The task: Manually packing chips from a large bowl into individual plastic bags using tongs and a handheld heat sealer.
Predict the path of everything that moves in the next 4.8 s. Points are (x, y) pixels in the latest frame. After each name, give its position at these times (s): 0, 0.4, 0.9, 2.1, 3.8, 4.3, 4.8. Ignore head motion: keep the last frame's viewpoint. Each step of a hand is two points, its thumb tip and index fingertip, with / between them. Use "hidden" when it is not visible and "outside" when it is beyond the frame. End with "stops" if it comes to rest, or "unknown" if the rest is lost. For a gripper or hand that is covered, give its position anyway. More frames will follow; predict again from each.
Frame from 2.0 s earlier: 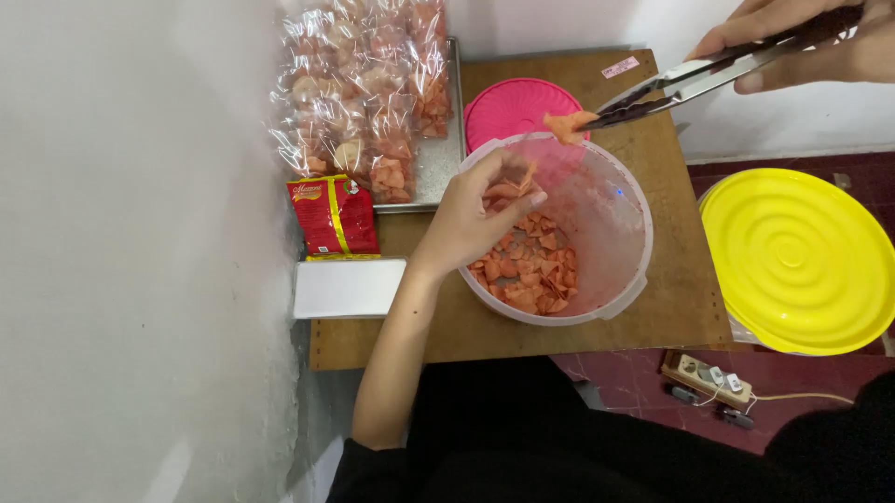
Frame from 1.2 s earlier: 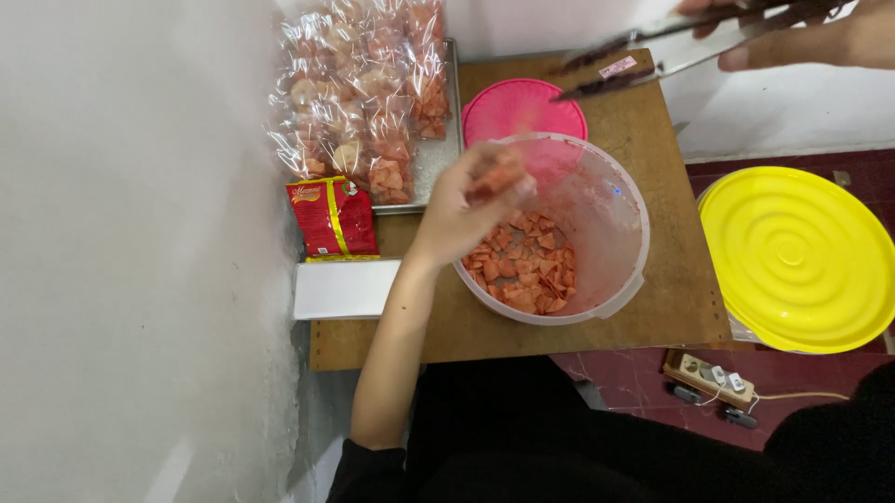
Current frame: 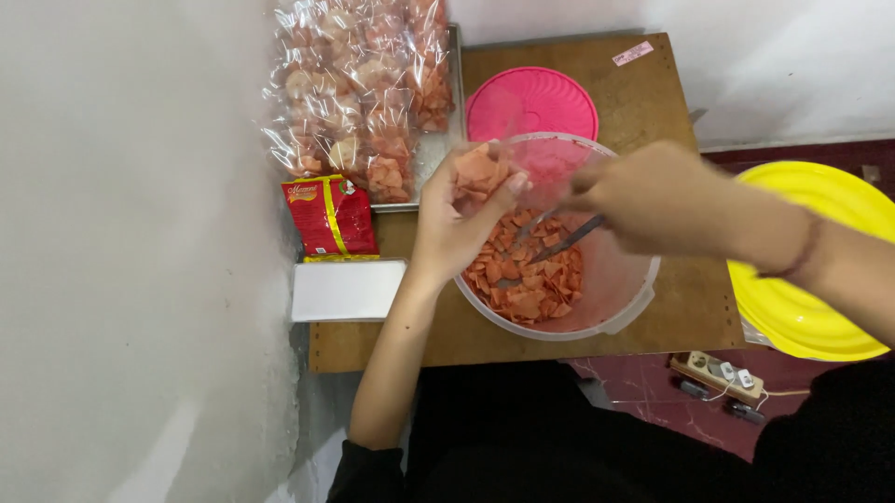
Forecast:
metal tongs: (566, 231) (531, 240) (531, 241) (521, 250) hidden hidden (737, 137)
clear plastic bag of chips: (484, 170) (493, 170) (490, 173) (486, 174) (512, 177) (516, 176) (475, 159)
left hand: (519, 182)/(504, 153) (520, 174)/(509, 142) (520, 179)/(509, 151) (519, 179)/(506, 153) (546, 186)/(535, 160) (550, 186)/(539, 162) (514, 177)/(510, 167)
right hand: (618, 203)/(553, 216) (570, 224)/(558, 231) (572, 223)/(569, 232) (532, 224)/(538, 228) unknown

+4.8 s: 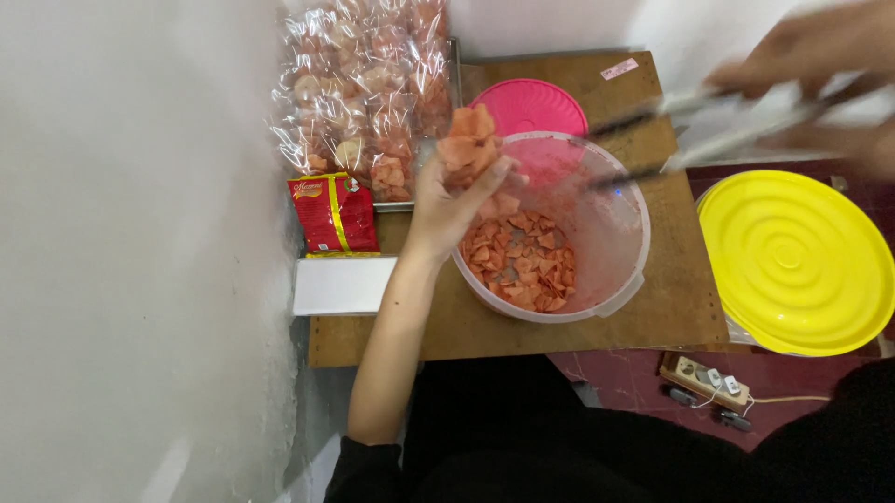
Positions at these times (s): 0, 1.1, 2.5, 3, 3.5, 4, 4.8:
metal tongs: (706, 129) (548, 259) (561, 246) stops
clear plastic bag of chips: (473, 151) (496, 176) (517, 197) stops
white and grey handheld heat sealer: hidden hidden hidden (723, 113) (633, 127) (587, 140) (588, 128)
left hand: (508, 168)/(505, 159) (532, 190)/(508, 145) (510, 148)/(520, 141) (516, 155)/(528, 151) (529, 168)/(538, 160) (532, 175)/(547, 163) (534, 189)/(545, 168)
right hand: (776, 139)/(703, 79) (554, 261)/(577, 244) (599, 212)/(602, 193) (700, 130)/(727, 86) (602, 181)/(637, 82) (583, 185)/(590, 107) (564, 191)/(621, 66)

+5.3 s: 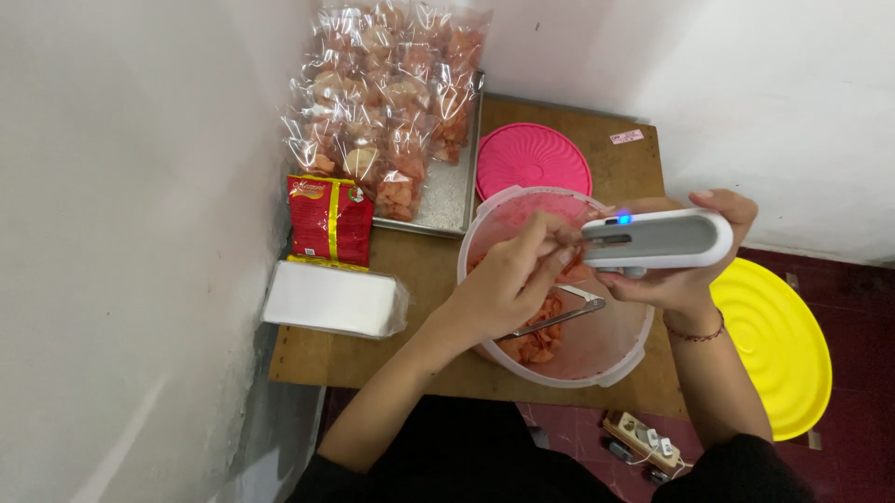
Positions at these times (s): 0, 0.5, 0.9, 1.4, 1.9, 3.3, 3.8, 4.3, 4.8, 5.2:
white and grey handheld heat sealer: (656, 240) (656, 256) (658, 260) (656, 265) (656, 265) (655, 262) (654, 263) (650, 267) (660, 280) (655, 272)
right hand: (590, 271)/(697, 207) (584, 278)/(681, 220) (700, 235)/(607, 236) (699, 246)/(600, 236) (703, 247)/(601, 237) (704, 240)/(604, 235) (697, 245)/(599, 239) (679, 250)/(597, 245) (600, 306)/(601, 249) (678, 261)/(617, 250)

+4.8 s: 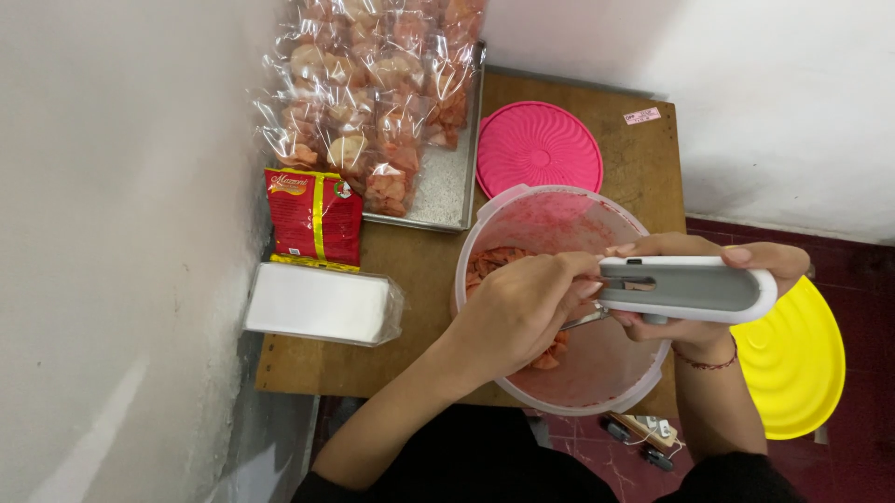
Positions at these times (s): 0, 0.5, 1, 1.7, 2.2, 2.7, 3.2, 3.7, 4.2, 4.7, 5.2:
clear plastic bag of chips: (589, 299) (587, 290) (591, 285) (572, 276) (578, 281) (587, 293) (588, 299) (579, 306) (572, 318) (569, 312) (561, 306)
white and grey handheld heat sealer: (685, 289) (683, 286) (708, 281) (751, 229) (702, 271) (727, 283) (720, 283) (725, 265) (691, 238) (709, 227) (717, 242)
left hand: (589, 288)/(596, 270) (581, 282)/(594, 256) (578, 281)/(593, 256) (550, 252)/(564, 235) (577, 261)/(577, 251) (590, 271)/(601, 252) (592, 277)/(593, 255) (575, 256)/(568, 254) (593, 277)/(583, 249) (597, 281)/(596, 270) (595, 284)/(591, 271)
right hand: (616, 314)/(620, 252) (710, 275)/(640, 259) (756, 253)/(666, 251) (752, 261)/(759, 174) (626, 271)/(705, 236) (646, 263)/(740, 248) (645, 266)/(732, 248) (797, 220)/(725, 213) (710, 211)/(682, 204) (771, 198)/(699, 183) (700, 289)/(727, 185)

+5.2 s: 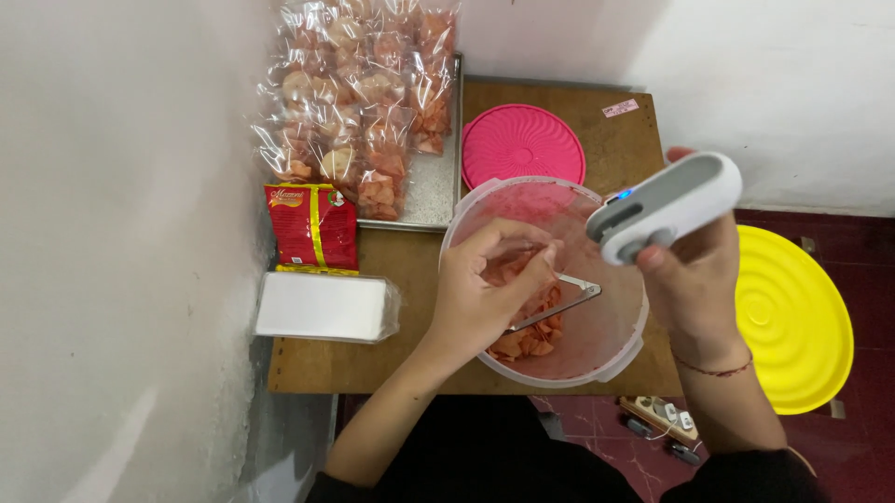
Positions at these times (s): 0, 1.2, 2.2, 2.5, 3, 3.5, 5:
clear plastic bag of chips: (526, 279) (530, 281) (542, 291) (548, 291) stops
white and grey handheld heat sealer: (664, 208) (657, 271) (647, 301) (648, 309) (647, 310) (642, 305) (643, 303)
left hand: (553, 256)/(550, 244) (553, 277)/(539, 256) (547, 295)/(544, 268) (544, 299)/(546, 278) (547, 302)/(549, 285) (544, 299)/(551, 281) (540, 294)/(552, 263)
right hand: (647, 250)/(672, 157) (682, 235)/(590, 245) (686, 277)/(585, 261) (687, 291)/(589, 268) (686, 301)/(589, 269) (681, 290)/(583, 265) (680, 287)/(588, 263)

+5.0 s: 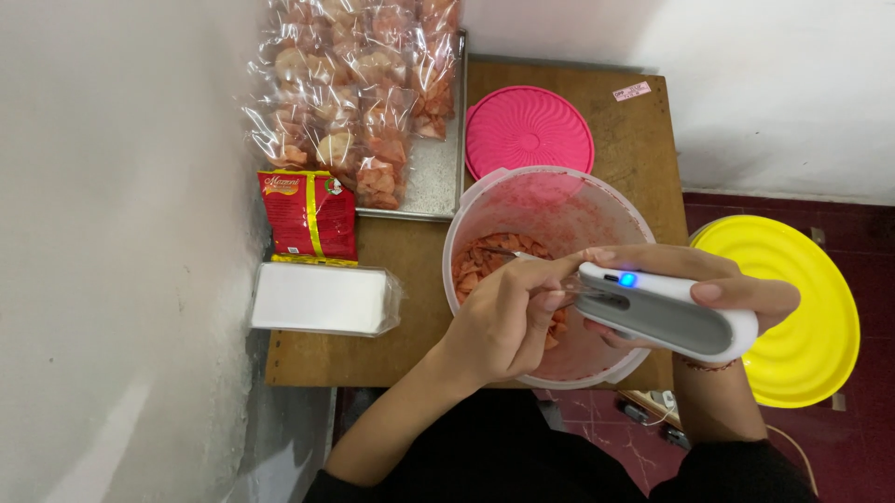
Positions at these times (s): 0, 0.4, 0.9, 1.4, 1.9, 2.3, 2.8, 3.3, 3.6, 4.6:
white and grey handheld heat sealer: (663, 312) (664, 305) (664, 304) (670, 306) (675, 301) (677, 304) (679, 302) (680, 302) (687, 299) (793, 261)
left hand: (552, 299)/(565, 265) (549, 296)/(558, 269) (548, 295)/(559, 264) (549, 296)/(561, 261) (549, 294)/(561, 264) (547, 295)/(558, 266) (545, 294)/(556, 266) (543, 294)/(548, 272) (542, 293)/(544, 274) (521, 255)/(534, 235)
right hand: (704, 296)/(604, 267) (698, 290)/(600, 263) (699, 288)/(600, 261) (706, 289)/(607, 262) (705, 281)/(614, 262) (709, 283)/(618, 262) (712, 280)/(613, 260) (711, 282)/(614, 262) (720, 276)/(624, 263) (745, 281)/(832, 242)

